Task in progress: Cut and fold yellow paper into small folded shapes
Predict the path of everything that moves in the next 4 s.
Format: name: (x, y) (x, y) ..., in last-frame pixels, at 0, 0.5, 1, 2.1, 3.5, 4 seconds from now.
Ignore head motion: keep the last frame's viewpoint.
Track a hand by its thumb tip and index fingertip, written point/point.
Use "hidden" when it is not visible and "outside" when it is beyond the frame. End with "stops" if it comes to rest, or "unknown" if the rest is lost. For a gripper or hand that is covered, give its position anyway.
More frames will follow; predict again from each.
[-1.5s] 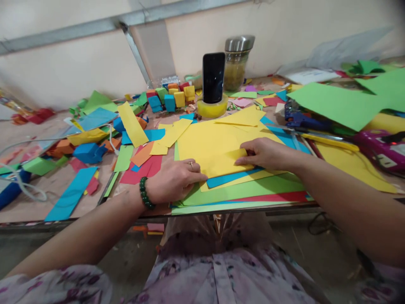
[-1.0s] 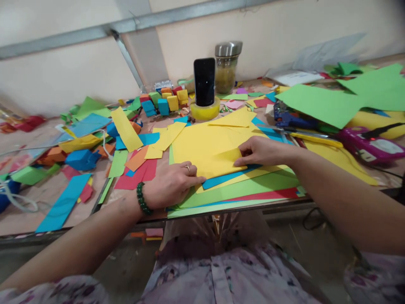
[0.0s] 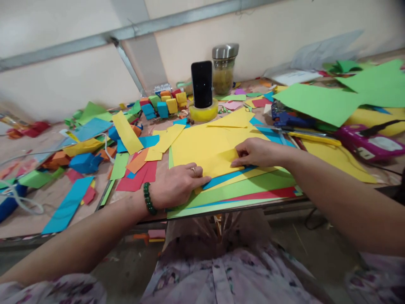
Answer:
yellow paper sheet: (219, 164) (220, 160) (224, 159) (223, 152) (207, 136) (213, 145)
left hand: (196, 182)/(208, 181) (206, 182)/(219, 177) (211, 178)/(237, 170) (198, 169)/(211, 160) (188, 137)/(191, 140) (194, 142)/(196, 144)
right hand: (231, 165)/(248, 161) (232, 166)/(247, 160) (232, 161)/(238, 157) (232, 134)/(237, 139) (224, 110)/(225, 113) (216, 119)/(219, 122)

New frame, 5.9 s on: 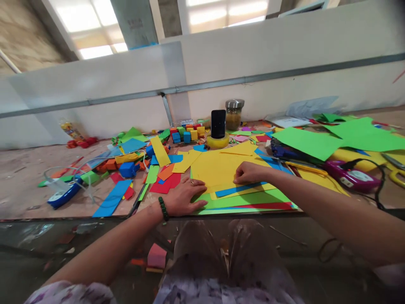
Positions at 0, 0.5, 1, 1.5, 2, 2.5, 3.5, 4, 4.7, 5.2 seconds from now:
yellow paper sheet: (220, 181) (213, 183) (222, 179) (223, 179) (229, 175) (218, 181) (222, 179) (228, 190) (226, 200) (238, 199)
yellow and black utility knife: (301, 166) (301, 166) (301, 166) (301, 166) (301, 166) (301, 166) (309, 167) (316, 162) (293, 213) (304, 222)
left hand: (207, 203)/(208, 191) (208, 201)/(207, 191) (205, 196)/(205, 194) (217, 201)/(214, 194) (219, 186)/(215, 166) (215, 193)/(216, 192) (228, 188)/(218, 176) (233, 191)/(216, 185) (229, 199)/(230, 191) (237, 201)/(241, 184)
right hand: (235, 184)/(240, 184) (215, 185)/(220, 184) (239, 183)/(246, 183) (234, 184)/(240, 183) (243, 160)/(246, 165) (225, 183)/(230, 183) (315, 168)/(310, 166) (316, 166)/(321, 162) (302, 225)/(294, 211) (307, 233)/(293, 215)

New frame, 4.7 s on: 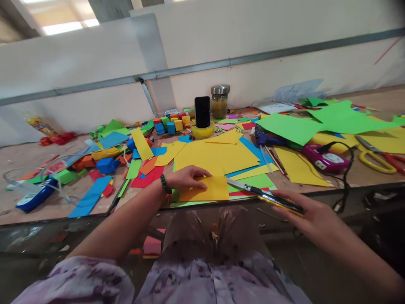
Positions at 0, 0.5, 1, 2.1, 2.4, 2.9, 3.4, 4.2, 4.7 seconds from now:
yellow paper sheet: (208, 189) (219, 188) (219, 188) (217, 190) (218, 190) (223, 192) (228, 194) stops
yellow and black utility knife: (269, 197) (278, 205) hidden (271, 203) (274, 205) (273, 208) (281, 209) (272, 214) (273, 213)
left hand: (209, 189)/(212, 180) (218, 189)/(223, 173) (223, 201)/(222, 173) (224, 189)/(231, 179) (224, 190)/(231, 179) unknown

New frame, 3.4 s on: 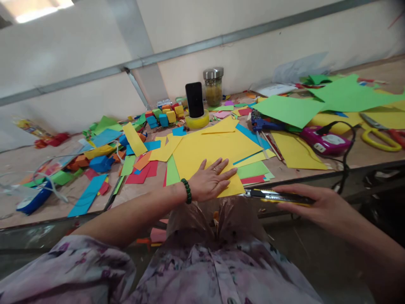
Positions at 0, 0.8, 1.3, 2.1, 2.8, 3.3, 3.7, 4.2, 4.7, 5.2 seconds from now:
yellow paper sheet: (223, 184) (224, 184) (222, 183) hidden hidden (218, 183) (213, 178) (207, 173) (207, 169) (207, 166)
yellow and black utility knife: (276, 196) (268, 201) (270, 200) (253, 201) (244, 202) (253, 214) (259, 145) (254, 148) (260, 140) (260, 140)
small yellow paper piece: hidden hidden hidden hidden hidden hidden hidden hidden (173, 137) (159, 149)
right hand: (281, 204)/(273, 192) (275, 209)/(269, 197) (275, 208)/(269, 196) (258, 210)/(254, 198) (244, 209)/(241, 198) (269, 213)/(263, 199) (272, 154)/(270, 147) (248, 154)/(247, 149) (221, 167)/(220, 158) (214, 162)/(213, 153)

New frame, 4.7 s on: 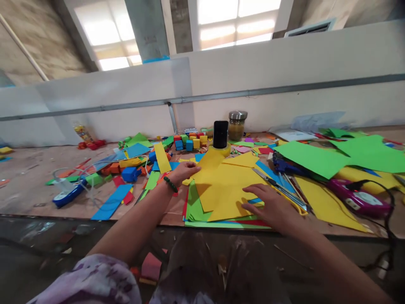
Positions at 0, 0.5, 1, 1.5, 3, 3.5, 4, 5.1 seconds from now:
yellow paper sheet: (228, 201) (226, 198) (231, 198) (228, 197) (225, 197) (214, 193) (212, 176) (212, 181)
small yellow paper piece: (206, 165) (187, 172) (184, 169) stops
left hand: (201, 169)/(198, 172) (186, 172)/(184, 164) (223, 190)/(218, 182) (220, 188)/(218, 193) (218, 204)/(221, 187) (211, 195)/(217, 185) (208, 176)/(204, 180) (206, 178)/(206, 173)
right hand: (244, 203)/(242, 193) (234, 195)/(233, 185) (228, 188)/(229, 183) (227, 188)/(229, 189) (257, 179)/(258, 181) (223, 194)/(215, 188) (222, 171)/(221, 168) (226, 182)/(217, 182)

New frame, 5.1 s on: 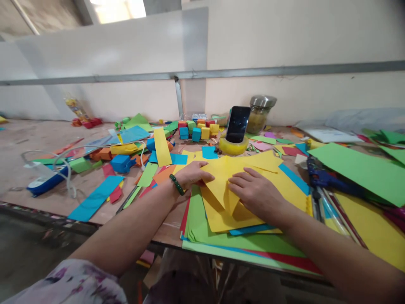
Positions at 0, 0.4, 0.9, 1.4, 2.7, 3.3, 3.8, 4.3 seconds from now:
yellow paper sheet: (221, 186) (223, 191) (214, 198) (227, 188) (230, 195) (229, 193) (232, 196) (232, 196)
left hand: (215, 181)/(215, 174) (213, 181)/(215, 178) (217, 175)/(217, 173) (236, 176)/(223, 186) (239, 187)/(216, 192) (240, 185)/(213, 190) (239, 188)/(215, 192) (241, 189)/(215, 192)
right hand: (241, 190)/(228, 188) (238, 196)/(225, 195) (233, 198)/(217, 199) (229, 184)/(244, 194) (234, 180)/(237, 187) stops

